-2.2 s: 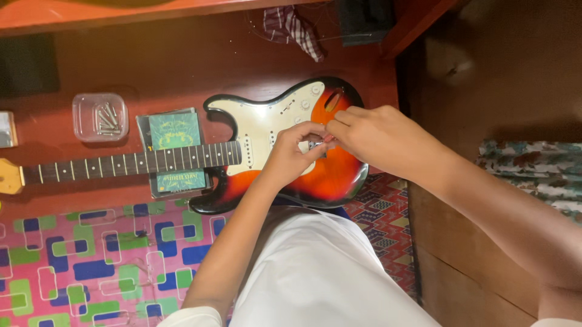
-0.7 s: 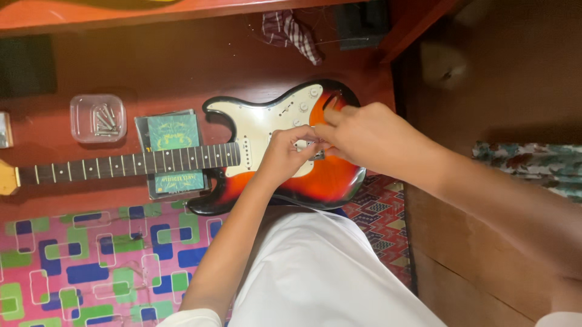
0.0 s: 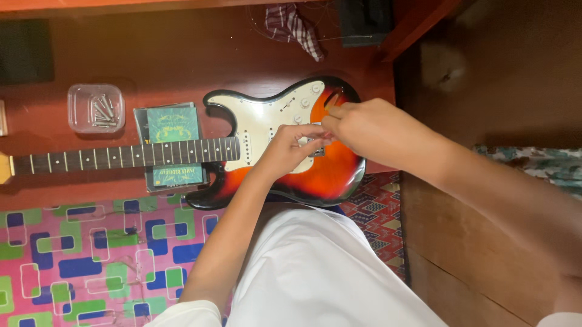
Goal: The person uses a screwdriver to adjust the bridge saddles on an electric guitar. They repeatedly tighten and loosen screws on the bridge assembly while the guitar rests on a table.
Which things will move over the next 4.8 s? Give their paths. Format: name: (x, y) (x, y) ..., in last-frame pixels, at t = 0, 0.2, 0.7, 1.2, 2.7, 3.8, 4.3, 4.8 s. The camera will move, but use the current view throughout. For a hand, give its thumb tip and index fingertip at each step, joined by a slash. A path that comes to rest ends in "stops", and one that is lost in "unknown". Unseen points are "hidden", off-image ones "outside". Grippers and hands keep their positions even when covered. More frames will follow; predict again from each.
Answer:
right hand: (341, 135)/(341, 129) (338, 134)/(338, 130) (342, 149)/(339, 136) (324, 131)/(344, 131) (338, 133)/(338, 128) (340, 128)/(337, 123) (337, 139)/(336, 118) (331, 138)/(340, 132)

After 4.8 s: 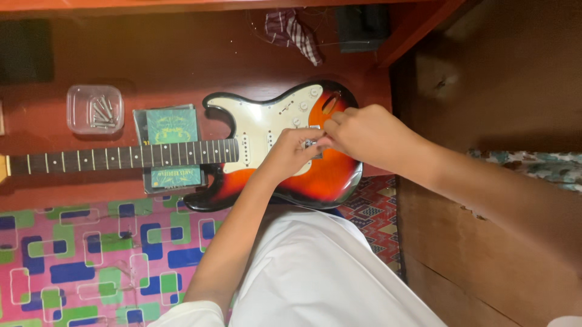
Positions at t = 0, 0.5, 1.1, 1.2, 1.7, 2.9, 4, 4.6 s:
red-handled screwdriver: (322, 142) (325, 142) (327, 140) (329, 141) (294, 99) (77, 111) (78, 112) (58, 110)
left hand: (327, 147)/(335, 136) (324, 147)/(333, 142) (328, 146)/(333, 145) (328, 145)/(334, 145) (293, 108)/(302, 94) (74, 120)/(78, 118) (75, 120)/(80, 118) (58, 118)/(58, 115)
right hand: (330, 140)/(339, 135) (337, 146)/(339, 134) (339, 136)/(341, 133) (338, 141)/(344, 138) (326, 100)/(343, 101) (102, 118)/(108, 115) (121, 118)/(128, 116) (128, 110)/(122, 100)

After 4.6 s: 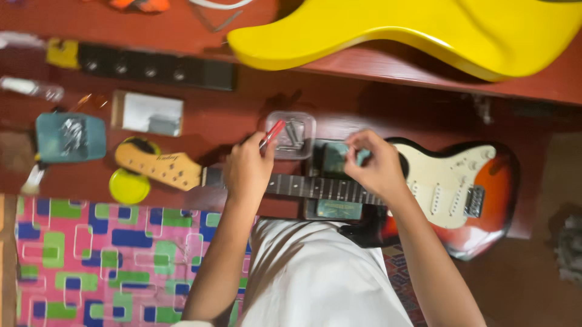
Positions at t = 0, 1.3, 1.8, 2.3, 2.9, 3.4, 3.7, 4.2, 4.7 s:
red-handled screwdriver: (270, 136) (447, 196) (499, 207) (560, 222) (554, 219) (562, 224) (554, 220) (571, 224) (576, 209)
left hand: (273, 146)/(266, 139) (449, 204)/(440, 198) (490, 219)/(494, 210) (481, 205)/(490, 196) (483, 202)/(486, 200) (483, 201)/(485, 200) (483, 202)/(488, 199) outside outside
right hand: (349, 155)/(347, 145) (486, 200)/(485, 200) (507, 218)/(508, 196) (561, 216)/(548, 219) (556, 213)/(544, 216) (562, 223)/(548, 218) (546, 217)/(546, 211) (551, 212)/(552, 225) (550, 215)/(562, 205)

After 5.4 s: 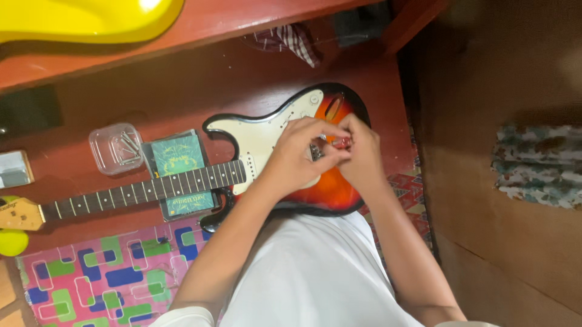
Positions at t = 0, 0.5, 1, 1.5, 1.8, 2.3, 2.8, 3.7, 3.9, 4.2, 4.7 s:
red-handled screwdriver: (339, 144) (329, 141) (327, 154) (329, 139) (318, 142) (326, 139) (326, 141) (324, 133) (329, 137) stops
left hand: (346, 157)/(345, 134) (336, 147)/(341, 125) (321, 157)/(335, 143) (329, 147)/(328, 135) (332, 151)/(332, 145) (337, 146)/(335, 138) (334, 149)/(331, 138) (325, 138)/(331, 127) (330, 141)/(337, 131) (336, 151)/(332, 132) (333, 144)/(336, 135)
right hand: (331, 144)/(338, 136) (329, 148)/(334, 144) (341, 154)/(339, 151) (341, 135)/(351, 135) (323, 144)/(334, 134) (334, 142)/(349, 135) (330, 144)/(348, 139) (342, 150)/(345, 134) (346, 137)/(349, 130) (328, 147)/(341, 136) (329, 142)/(333, 118)

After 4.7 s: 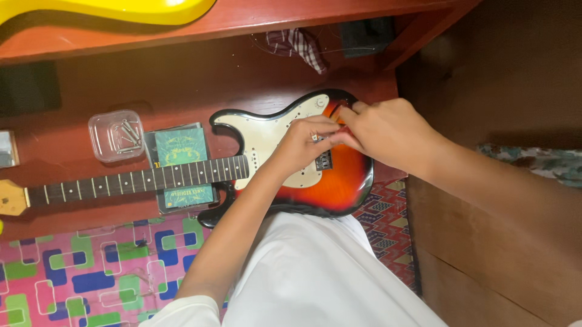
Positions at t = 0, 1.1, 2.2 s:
left hand: (343, 139)/(347, 131) (339, 141)/(342, 145) (333, 139)/(341, 134)
right hand: (341, 136)/(344, 115) (340, 132)/(355, 126) (344, 142)/(343, 125)

